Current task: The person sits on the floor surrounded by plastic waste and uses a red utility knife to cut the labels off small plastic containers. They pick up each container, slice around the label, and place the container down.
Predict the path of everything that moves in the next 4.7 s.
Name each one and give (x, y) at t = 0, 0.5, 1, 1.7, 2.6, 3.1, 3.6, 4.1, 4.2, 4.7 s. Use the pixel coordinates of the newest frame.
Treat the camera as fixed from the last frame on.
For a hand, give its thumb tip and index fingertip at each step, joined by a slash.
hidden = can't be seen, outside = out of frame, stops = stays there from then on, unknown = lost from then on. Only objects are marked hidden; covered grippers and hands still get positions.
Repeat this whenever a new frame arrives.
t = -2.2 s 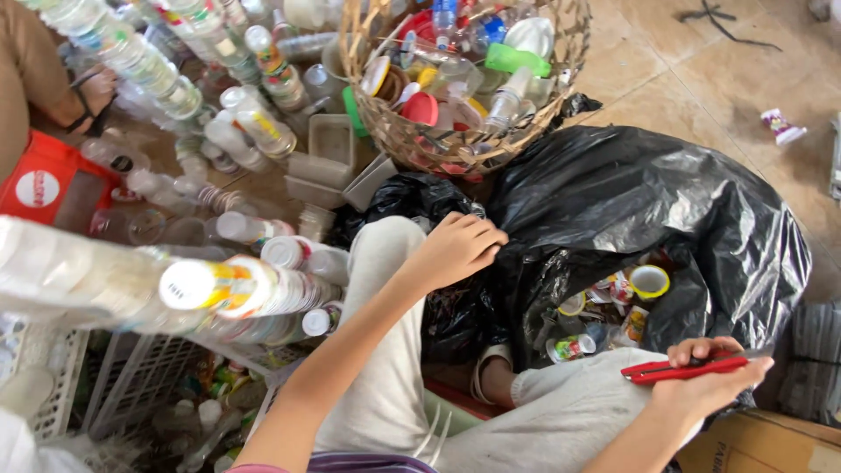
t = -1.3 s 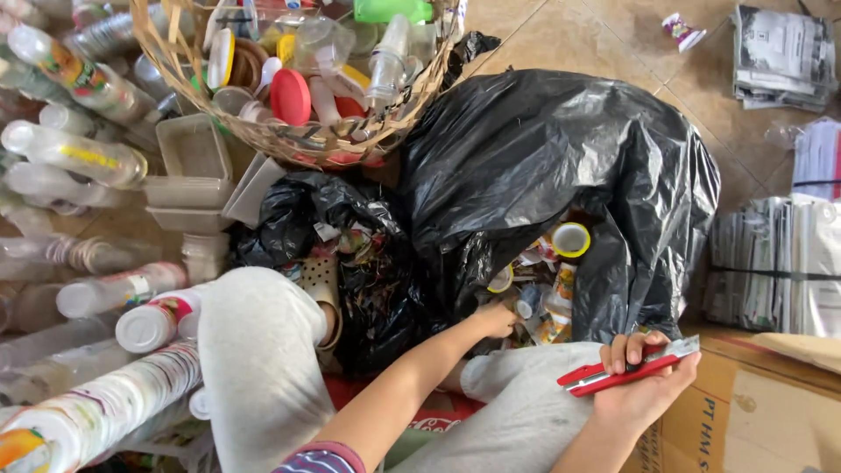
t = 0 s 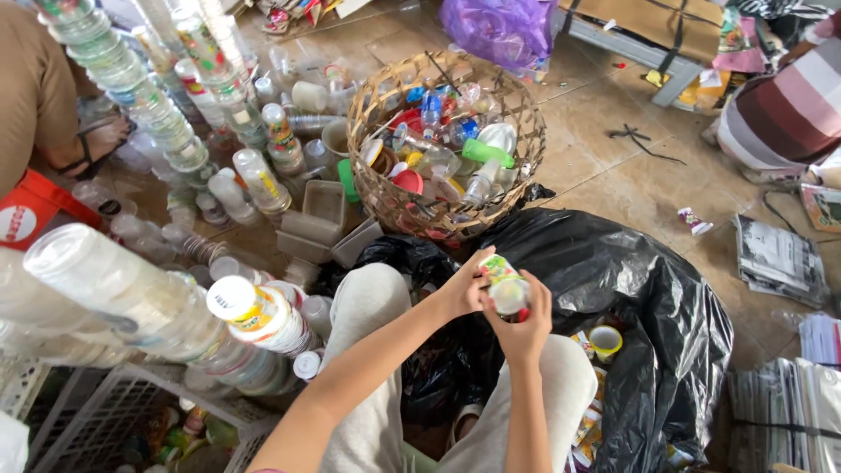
red utility knife: (523, 313) (502, 306) (496, 310) (510, 300) (493, 288) (497, 288) (491, 290) (495, 304) (499, 308) (505, 378)
white plastic cup with green and red fruit label: (503, 284) (487, 281) (483, 279) (470, 245) (463, 235) (471, 229) (467, 235) (472, 248) (475, 258) (485, 320)
left hand: (496, 252)/(497, 269) (494, 249)/(493, 260) (490, 248)/(491, 259) (484, 247)/(479, 239) (493, 245)/(470, 221) (498, 232)/(480, 227) (489, 238)/(473, 234) (500, 253)/(475, 242) (501, 268)/(482, 248) (519, 348)/(489, 302)
right hand: (481, 300)/(522, 274) (475, 299)/(499, 274) (470, 296)/(492, 276) (492, 299)/(533, 264) (488, 283)/(494, 262) (487, 285)/(494, 266) (479, 287)/(487, 269) (490, 301)/(494, 281) (497, 311)/(504, 284) (515, 347)/(511, 324)

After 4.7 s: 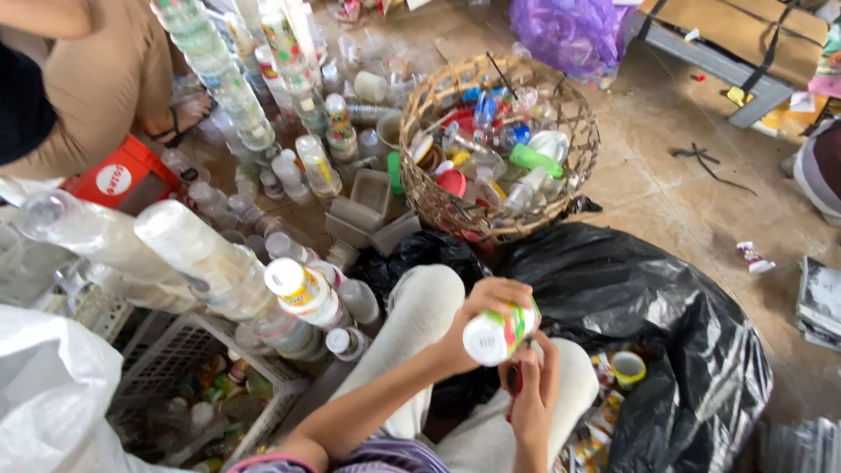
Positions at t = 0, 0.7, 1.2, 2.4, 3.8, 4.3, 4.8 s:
red utility knife: (515, 384) (485, 375) (483, 379) (517, 320) hidden (530, 339) (541, 344)
white plastic cup with green and red fruit label: (501, 330) (453, 317) (448, 319) (482, 253) (464, 275) (479, 288) (489, 294)
left hand: (531, 359)/(508, 312) (490, 331)/(451, 297) (482, 334)/(455, 304) (505, 256)/(487, 229) (493, 277)/(468, 248) (503, 286)/(479, 260) (511, 296)/(493, 264)
right hand: (529, 356)/(529, 334) (509, 342)/(495, 315) (503, 341)/(496, 312) (512, 327)/(554, 286) (523, 347)/(591, 310) (527, 339)/(539, 312) (539, 345)/(551, 317)

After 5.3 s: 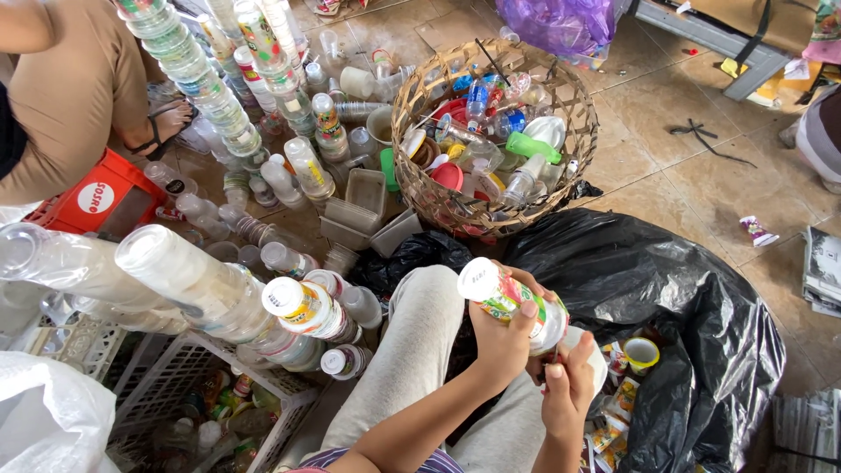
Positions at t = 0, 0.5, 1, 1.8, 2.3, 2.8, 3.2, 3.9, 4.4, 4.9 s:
red utility knife: (555, 363) (558, 355) (552, 359) (530, 362) (550, 359) (575, 359) (549, 351) (567, 342) (540, 322) (523, 329)
white plastic cup with green and red fruit label: (513, 304) (510, 304) (513, 300) (497, 286) (485, 287) (474, 275) (482, 281) (484, 277) (473, 263) (482, 269)
left hand: (535, 303)/(512, 274) (526, 295)/(521, 283) (528, 297)/(519, 276) (510, 285)/(516, 278) (511, 288)/(497, 267) (493, 275)/(481, 256) (509, 289)/(496, 265) (510, 287)/(494, 260) (495, 263)/(465, 236) (496, 273)/(479, 244)
right hand: (555, 362)/(590, 325) (557, 352)/(565, 318) (551, 363)/(605, 334) (541, 344)/(595, 300) (526, 329)/(610, 293) (554, 329)/(640, 302) (520, 321)/(590, 283) (537, 308)/(595, 285) (509, 304)/(542, 273) (524, 330)/(548, 293)

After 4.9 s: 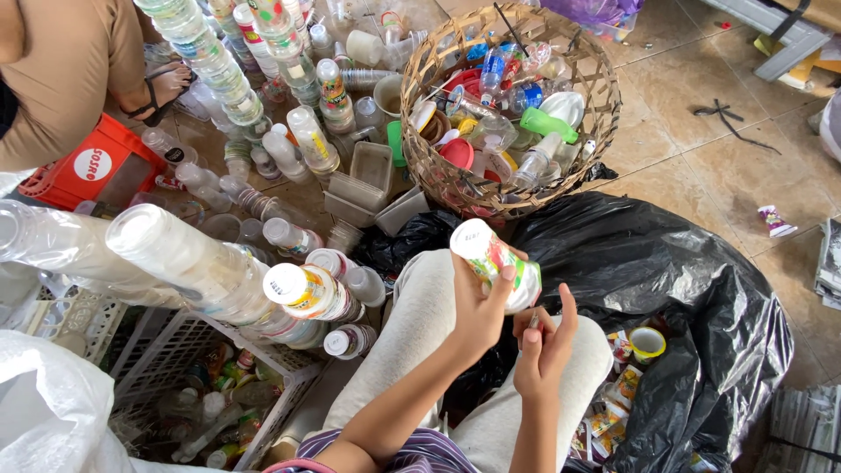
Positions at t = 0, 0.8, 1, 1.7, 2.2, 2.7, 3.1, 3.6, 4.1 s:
red utility knife: (535, 326) (549, 338) (553, 339) (554, 341) (559, 344) (563, 361) (562, 366) (562, 374) (555, 369)
white plastic cup with green and red fruit label: (495, 264) (505, 280) (509, 281) (514, 292) (511, 295) (526, 304) (533, 305) (542, 314) (533, 306)
left hand: (510, 270)/(493, 238) (524, 287)/(504, 254) (530, 291)/(503, 248) (534, 305)/(500, 250) (531, 306)/(502, 260) (546, 320)/(513, 257) (551, 324)/(521, 259) (556, 334)/(538, 266) (543, 329)/(518, 269)
right hand: (535, 328)/(562, 289) (543, 333)/(567, 301) (548, 333)/(571, 299) (556, 337)/(574, 302) (557, 340)/(573, 305) (573, 346)/(595, 307) (579, 351)/(592, 311) (586, 352)/(619, 310) (570, 354)/(614, 311)

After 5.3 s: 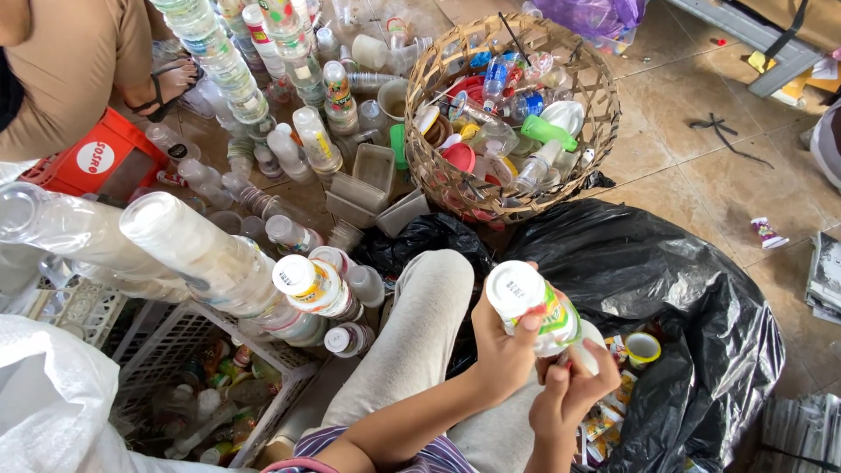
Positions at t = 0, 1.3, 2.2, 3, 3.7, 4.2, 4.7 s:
red utility knife: (565, 365) (575, 367) (580, 349) (596, 345) (570, 325) (544, 335) (567, 327)
white plastic cup with green and red fruit label: (532, 306) (509, 285) (515, 290) (517, 291) (512, 274) (515, 271) (515, 278)
left hand: (544, 315)/(535, 271) (518, 298)/(501, 261) (534, 308)/(508, 260) (522, 307)/(522, 264) (523, 286)/(518, 249) (519, 269)/(515, 253) (514, 274)/(517, 261)
right hand: (570, 363)/(597, 343) (540, 333)/(597, 335) (540, 321)/(598, 310) (574, 324)/(630, 280) (559, 310)/(580, 276) (529, 331)/(568, 299) (555, 328)/(588, 299)

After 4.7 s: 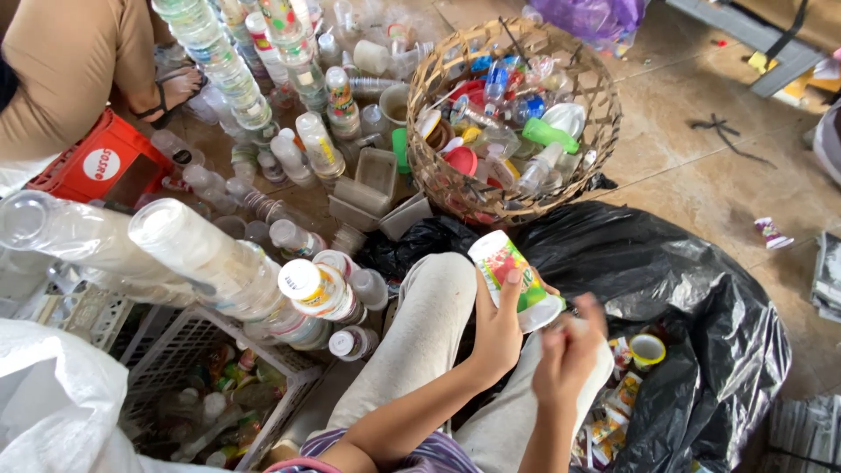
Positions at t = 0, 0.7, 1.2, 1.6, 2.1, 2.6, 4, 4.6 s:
red utility knife: (568, 328) (550, 335) (550, 335) (554, 333) (562, 345) (570, 361) (566, 360) (561, 355)
left hand: (514, 276)/(517, 263) (518, 270)/(548, 287) (517, 269)/(540, 279) (516, 270)/(537, 275) (506, 274)/(516, 259) (530, 295)/(531, 266) (529, 295)/(528, 263) (530, 294)/(512, 255)
right hand: (555, 329)/(588, 300) (530, 328)/(551, 305) (531, 325)/(548, 306) (540, 323)/(554, 307) (563, 337)/(571, 304) (556, 323)/(555, 318) (546, 325)/(545, 322) (544, 327)/(552, 317)

